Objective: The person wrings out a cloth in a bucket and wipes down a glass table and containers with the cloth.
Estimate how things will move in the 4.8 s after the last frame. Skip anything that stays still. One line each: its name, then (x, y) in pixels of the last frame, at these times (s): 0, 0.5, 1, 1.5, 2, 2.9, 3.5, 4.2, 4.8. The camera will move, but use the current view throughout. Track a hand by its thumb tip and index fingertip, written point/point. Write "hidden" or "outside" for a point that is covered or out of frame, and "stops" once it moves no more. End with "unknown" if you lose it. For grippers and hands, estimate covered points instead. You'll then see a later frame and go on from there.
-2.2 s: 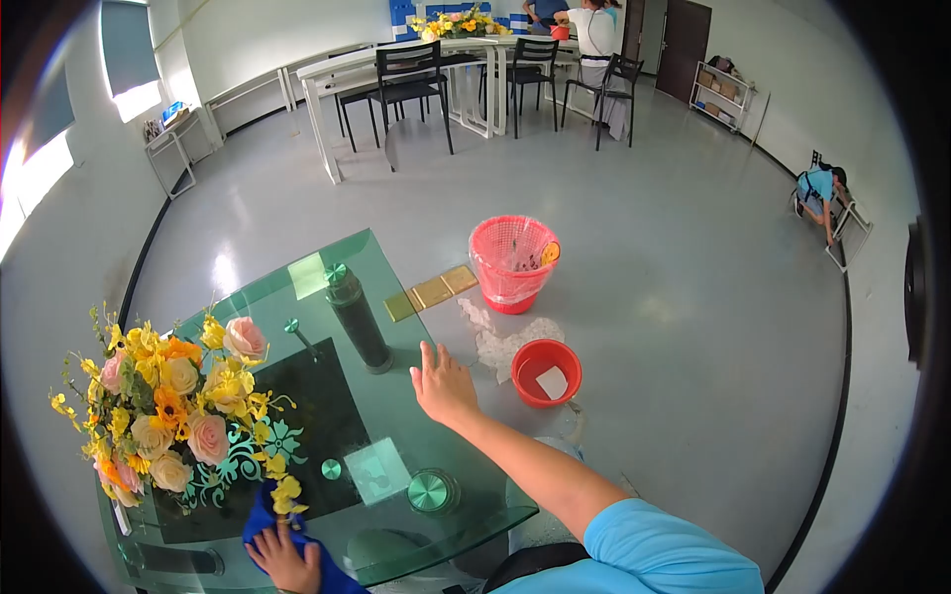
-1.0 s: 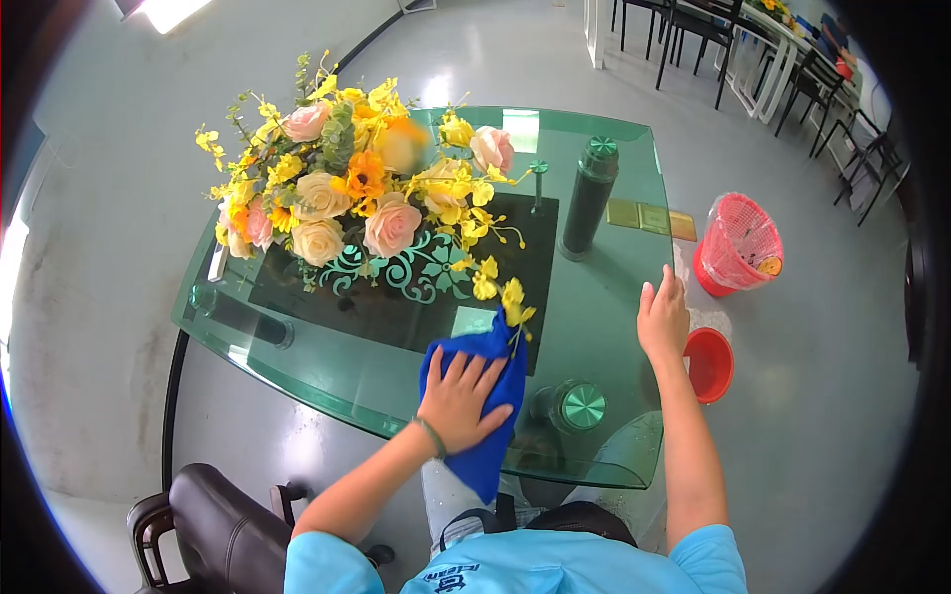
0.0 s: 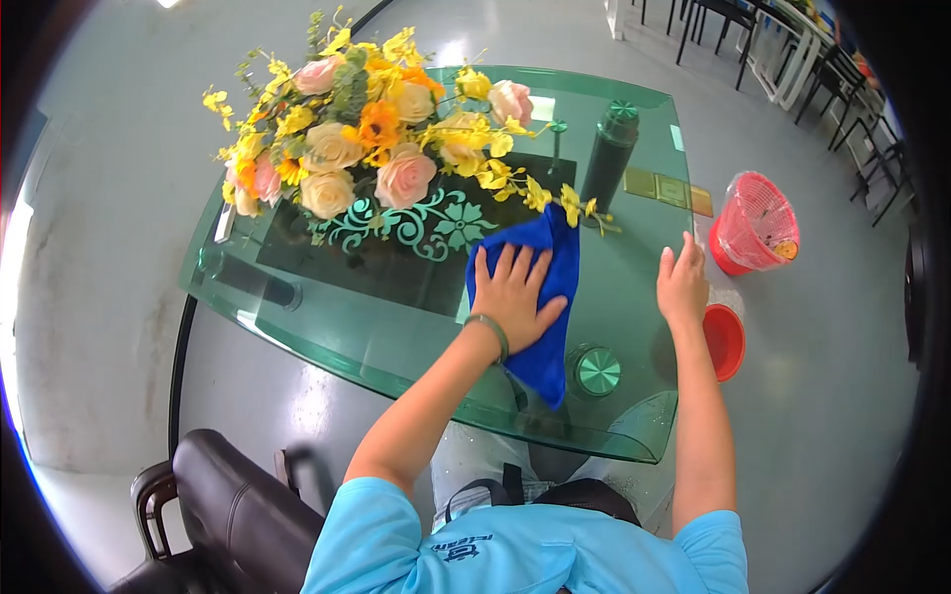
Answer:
blue cloth: (529, 297) (331, 321) (385, 342) (357, 327) (301, 277) (547, 350) (502, 333) (470, 346) (662, 345)
left hand: (557, 299)/(540, 248) (342, 315)/(321, 283) (407, 345)/(375, 304) (366, 325)/(343, 291) (306, 261)/(285, 246) (496, 346)/(479, 305) (279, 331)/(278, 335) (279, 326)/(285, 329) (275, 327)/(286, 332)
right hand: (669, 251)/(687, 235) (670, 250)/(689, 234) (669, 249)/(687, 233) (668, 254)/(691, 239) (667, 252)/(690, 236) (671, 252)/(691, 228) (477, 370)/(474, 306) (441, 404)/(425, 360) (660, 330)/(692, 302)

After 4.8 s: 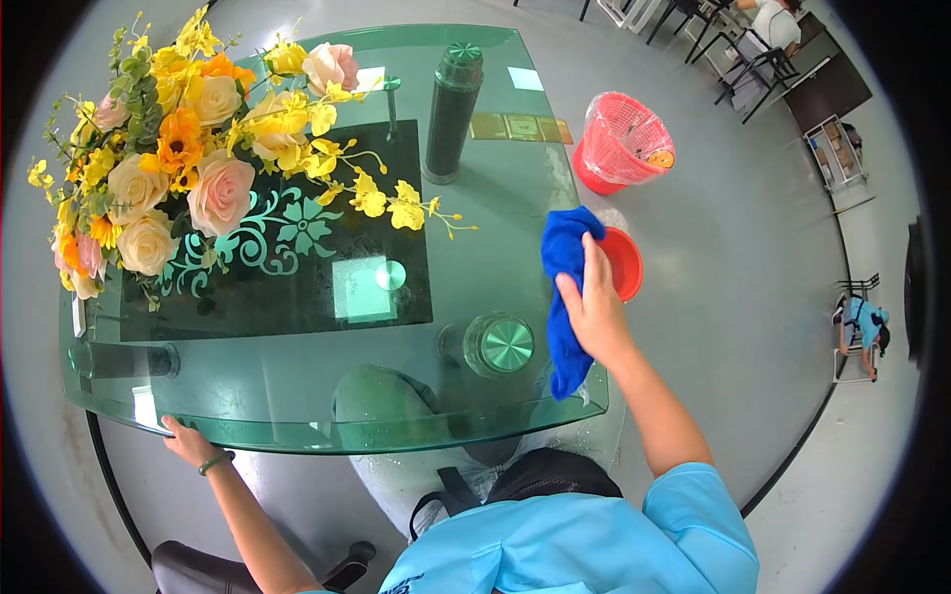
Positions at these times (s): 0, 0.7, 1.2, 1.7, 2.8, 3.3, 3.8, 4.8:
blue cloth: (569, 294) (538, 150) (582, 344) (553, 192) (406, 130) (479, 116) (411, 360) (253, 295)
left hand: (160, 414)/(173, 413) (158, 416)/(175, 416) (159, 417)/(171, 413) (161, 420)/(173, 418) (160, 417)/(170, 422) (168, 417)/(169, 419) (171, 420)/(170, 411) (134, 409)/(132, 404)
right hand: (561, 278)/(588, 238) (538, 116)/(554, 127) (578, 318)/(590, 289) (545, 148)/(564, 152) (383, 144)/(364, 117) (465, 122)/(471, 96) (408, 421)/(393, 370) (239, 236)/(256, 215)

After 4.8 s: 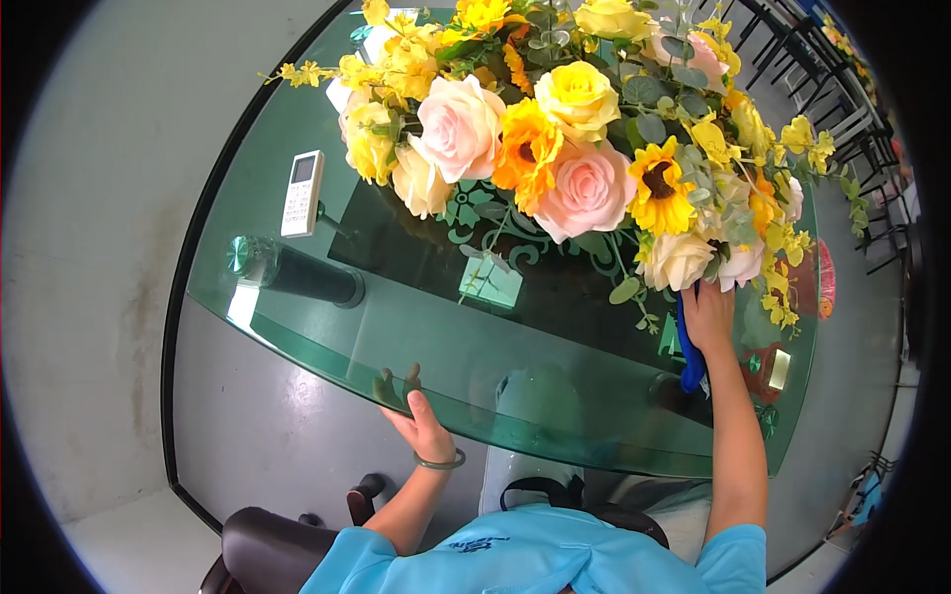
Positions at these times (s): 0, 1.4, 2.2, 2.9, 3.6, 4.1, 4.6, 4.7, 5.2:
blue cloth: (691, 342) (698, 308) (704, 317) (751, 417) (531, 390) (729, 443) (743, 442) (736, 440) (758, 494)
dark brown leather office chair: (270, 557) outside outside (330, 528) stops
left hand: (412, 392)/(378, 370) outside (345, 579)/(290, 564) (624, 453)/(623, 437) (563, 480)/(565, 467) (620, 490)/(624, 476) (623, 489)/(629, 468) (624, 486)/(629, 465) (627, 499)/(634, 482)
right hand: (684, 277)/(692, 262) (688, 272)/(703, 243) (690, 288)/(706, 252) (732, 425)/(756, 394) (507, 446)/(507, 410) (708, 473)/(707, 460) (714, 474)/(730, 452) (708, 471)/(722, 451) (769, 507)/(772, 490)

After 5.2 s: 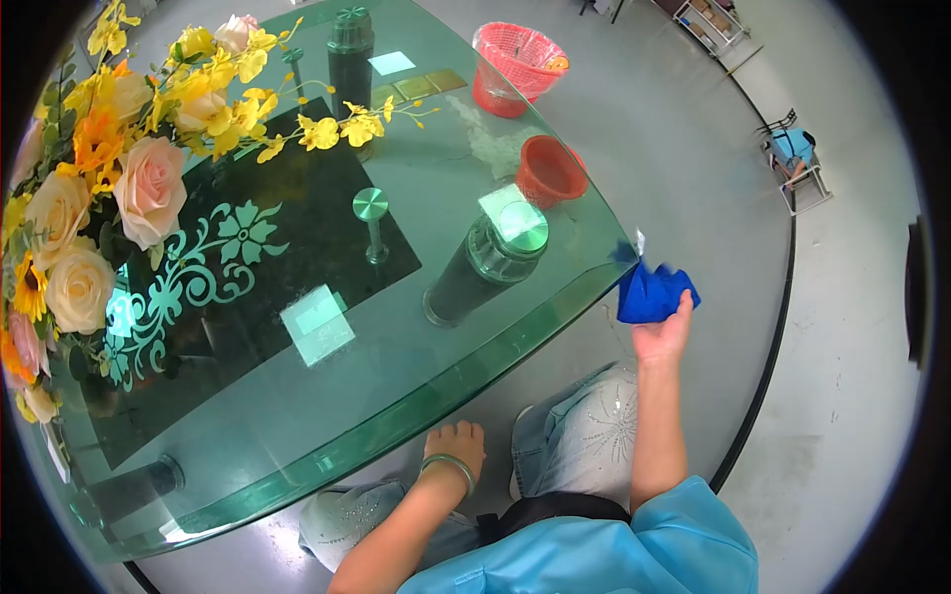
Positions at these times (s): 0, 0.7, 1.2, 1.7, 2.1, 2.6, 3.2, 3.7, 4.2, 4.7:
blue cloth: (654, 293) (366, 330) (277, 273) (329, 200) (254, 275) (318, 246) (338, 232) (343, 231) (351, 255) (361, 257)
left hand: (480, 457)/(470, 433) (479, 493)/(483, 466) (476, 501)/(475, 467) (475, 488)/(472, 454) (469, 488)/(471, 456) (465, 488)/(467, 455) (468, 492)/(472, 456) (463, 487)/(466, 454) (511, 472)/(506, 460) (517, 524)/(505, 525)
right hand: (688, 290)/(668, 270) (394, 312)/(361, 296) (266, 325)/(260, 274) (299, 235)/(321, 190) (262, 327)/(246, 285) (311, 282)/(313, 245) (359, 217)/(384, 191) (359, 219)/(379, 194) (372, 250)/(388, 222) (372, 259)/(383, 225)

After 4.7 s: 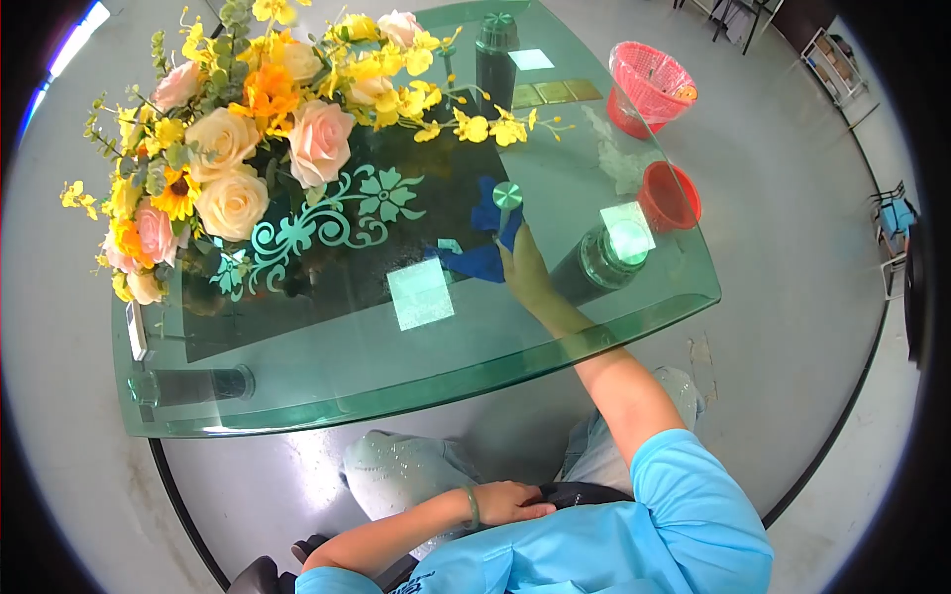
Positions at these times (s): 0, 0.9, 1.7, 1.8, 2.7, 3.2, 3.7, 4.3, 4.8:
blue cloth: (487, 238) (451, 265) (451, 265) (451, 265) (512, 243) (531, 250) (493, 232) (487, 237) (478, 211)
left hand: (546, 506)/(534, 507) (589, 485)/(577, 475) (520, 437)/(543, 418) (536, 445)/(567, 425) (489, 389)/(502, 329) (490, 386)/(502, 330) (489, 384)/(500, 329) (489, 386)/(500, 327) (475, 340)/(489, 306)
right hand: (497, 242)/(511, 216) (557, 448)/(551, 442) (512, 372)/(495, 343) (452, 343)/(435, 303) (509, 218)/(502, 204) (540, 230)/(548, 208) (497, 227)/(514, 199) (490, 232)/(505, 210) (412, 183)/(424, 154)

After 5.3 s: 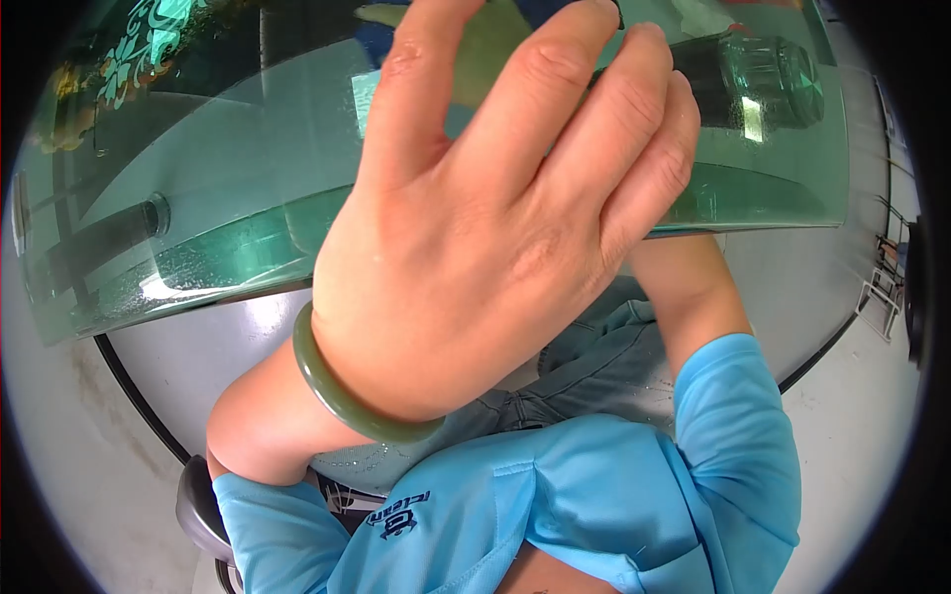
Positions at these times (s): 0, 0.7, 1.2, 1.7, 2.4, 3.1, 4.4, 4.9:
blue cloth: outside outside (481, 51) (285, 300) (738, 185) (821, 225) (825, 192) (713, 136)

